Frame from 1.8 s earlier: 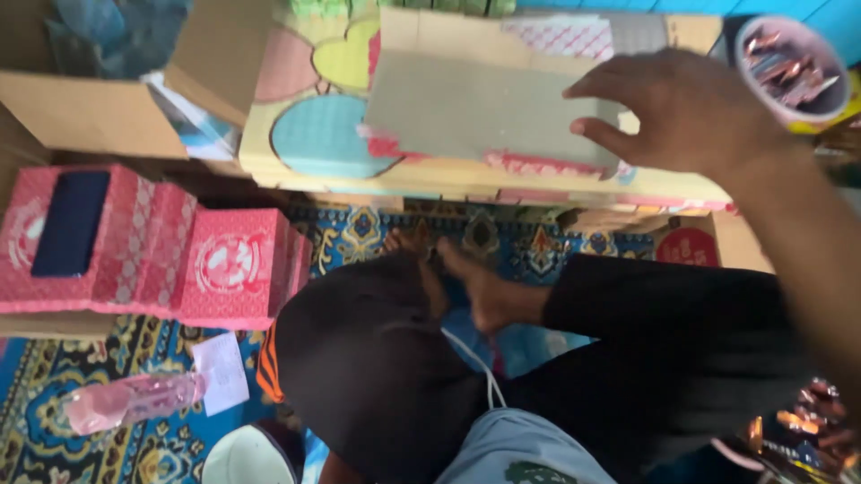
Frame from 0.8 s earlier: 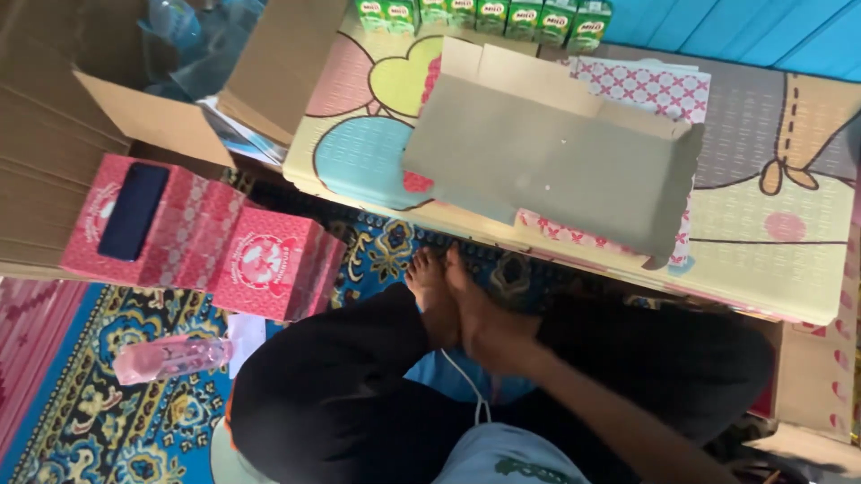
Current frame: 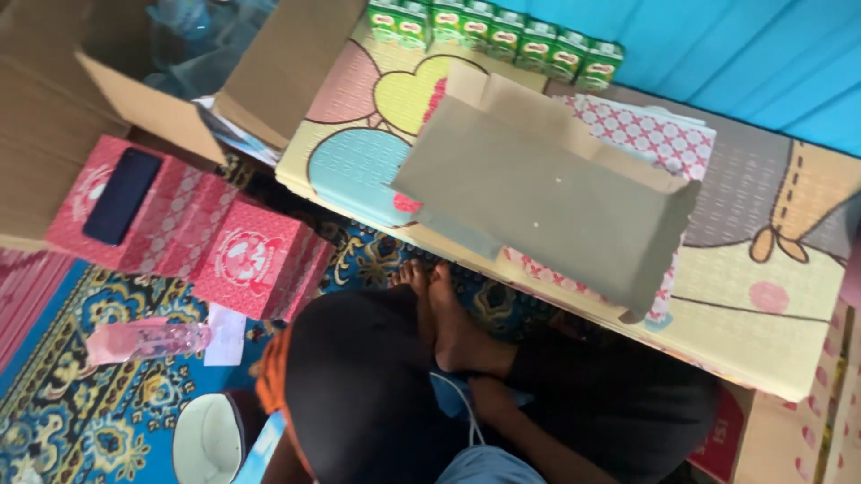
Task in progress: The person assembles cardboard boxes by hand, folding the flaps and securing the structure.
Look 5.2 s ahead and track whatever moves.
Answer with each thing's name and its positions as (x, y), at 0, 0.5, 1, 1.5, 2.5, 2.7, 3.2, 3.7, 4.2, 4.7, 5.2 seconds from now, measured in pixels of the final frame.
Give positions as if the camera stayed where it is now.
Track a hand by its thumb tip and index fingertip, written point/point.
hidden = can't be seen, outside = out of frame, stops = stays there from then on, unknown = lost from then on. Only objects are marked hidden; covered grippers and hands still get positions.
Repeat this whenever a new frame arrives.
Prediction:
unfolded cardboard box blank with grey inside and pink patterned outside: (548, 196) (548, 196) (548, 196) (548, 196) (548, 196) (548, 196) (548, 196) (548, 196) (508, 182) (524, 187) (521, 177)
left hand: (397, 266)/(391, 255) (315, 316)/(314, 298) (247, 386)/(275, 357) (243, 388)/(266, 358) (319, 304)/(342, 283) (333, 325)/(325, 304) (355, 306)/(310, 290) (368, 202)/(357, 176) (417, 233)/(405, 220) (430, 232)/(441, 244) (441, 232)/(450, 250)
right hand: (468, 397)/(470, 394) (435, 337)/(439, 335) (407, 264)/(380, 263) (399, 289)/(399, 269) (500, 291)/(498, 280) (484, 304)/(488, 310) (459, 336)/(454, 320) (453, 250)/(452, 227) (434, 244)/(442, 214) (447, 224)/(455, 218) (457, 219)/(461, 214)

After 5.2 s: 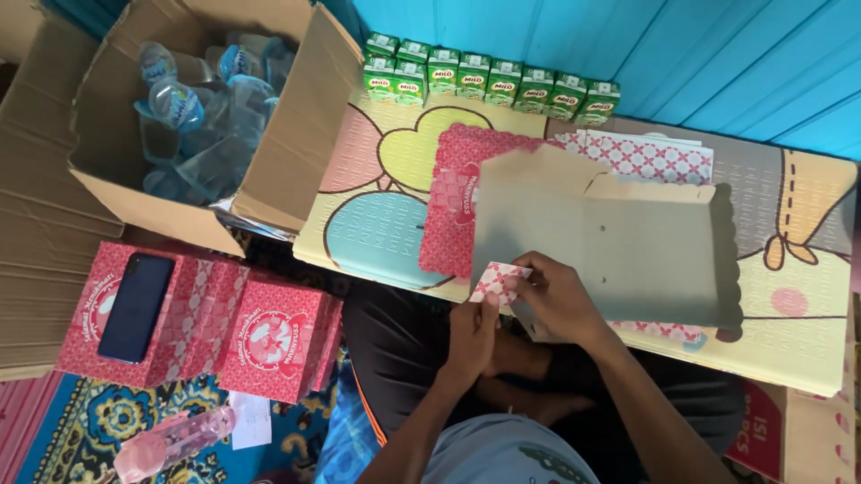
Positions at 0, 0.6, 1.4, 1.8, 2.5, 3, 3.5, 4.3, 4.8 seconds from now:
unfolded cardboard box blank with grey inside and pink patterned outside: (600, 250) (605, 252) (611, 254) (608, 259) (357, 392) stops
left hand: (493, 294)/(500, 308) (503, 297)/(500, 311) (485, 295)/(487, 299) (475, 292)/(479, 293) (372, 472)/(353, 467) outside stops
right hand: (511, 281)/(512, 273) (509, 278)/(508, 273) (499, 281)/(497, 277) (501, 281)/(498, 274) (350, 329)/(342, 305) (353, 449)/(348, 439) (362, 436)/(357, 418) stops

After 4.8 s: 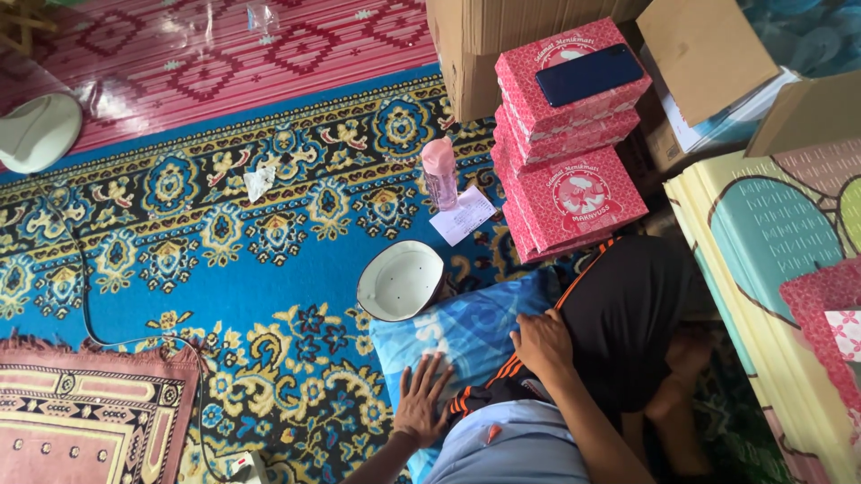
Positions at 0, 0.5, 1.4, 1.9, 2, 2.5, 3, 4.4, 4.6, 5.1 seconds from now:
unfolded cardboard box blank with grey inside and pink patterned outside: (848, 342) (848, 342) (848, 342) (848, 342) (848, 342) (848, 342) (848, 342) outside outside outside
right hand: (511, 332)/(523, 325) (512, 331)/(523, 325) (510, 331)/(520, 324) (510, 331)/(519, 325) (510, 332)/(519, 326) (537, 350)/(539, 339) (751, 417)/(762, 394) outside outside (855, 404)/outside

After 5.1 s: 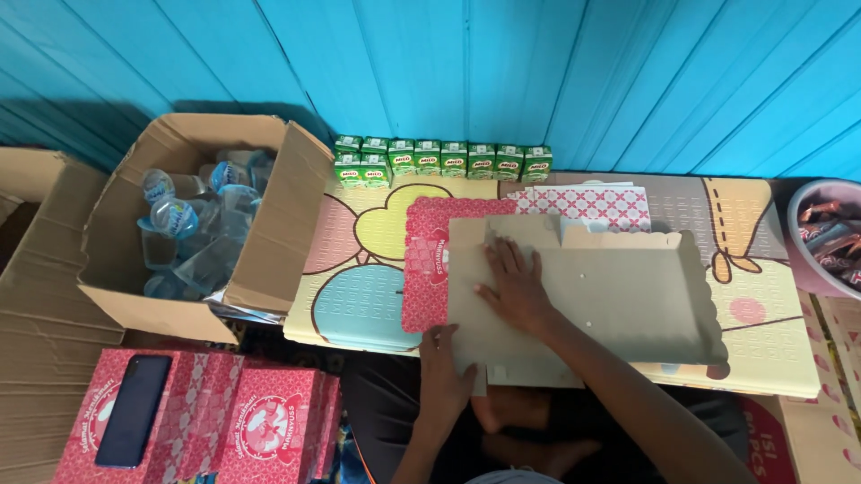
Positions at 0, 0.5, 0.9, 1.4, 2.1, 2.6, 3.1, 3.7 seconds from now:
unfolded cardboard box blank with grey inside and pink patterned outside: (581, 302) (582, 301) (581, 302) (580, 300) (582, 300) (583, 300) (582, 300) (568, 289)
left hand: (476, 366)/(457, 327) (474, 358)/(442, 311) (474, 301)/(451, 288) (478, 247)/(452, 242) (482, 252)/(458, 241) (479, 255)/(459, 251) (479, 271)/(454, 260) (417, 376)/(410, 387)

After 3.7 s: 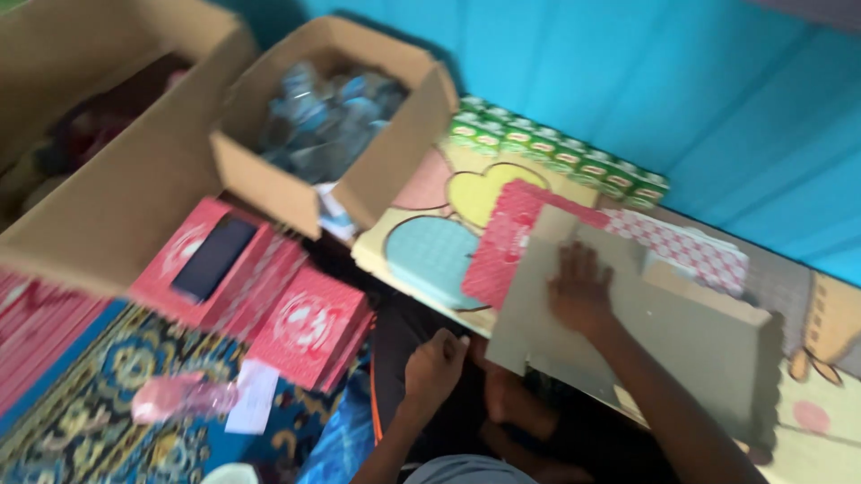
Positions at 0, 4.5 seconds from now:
left hand: (467, 343)/(455, 350) (162, 479)/outside

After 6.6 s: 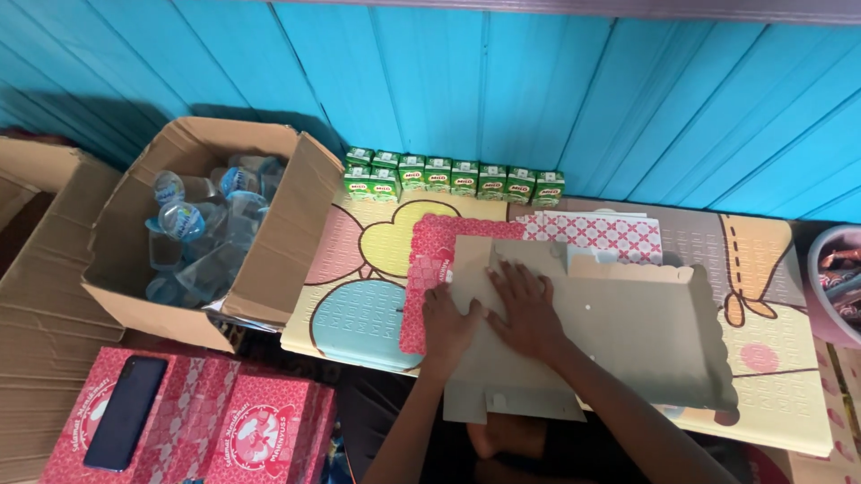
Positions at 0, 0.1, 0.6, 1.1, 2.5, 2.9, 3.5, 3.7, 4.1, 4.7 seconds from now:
left hand: (479, 303)/(449, 289) (475, 297)/(447, 281) (480, 278)/(468, 263) (479, 290)/(462, 276) (478, 296)/(457, 276) (480, 298)/(460, 278) (484, 307)/(460, 289) (484, 315)/(457, 295) stops
right hand: (487, 312)/(492, 269) (487, 312)/(491, 270) (487, 311)/(489, 273) (487, 311)/(489, 272) (489, 316)/(492, 276) (489, 317)/(492, 277) (487, 328)/(491, 288) (488, 327)/(492, 286) (489, 326)/(493, 286) (488, 339)/(493, 300)

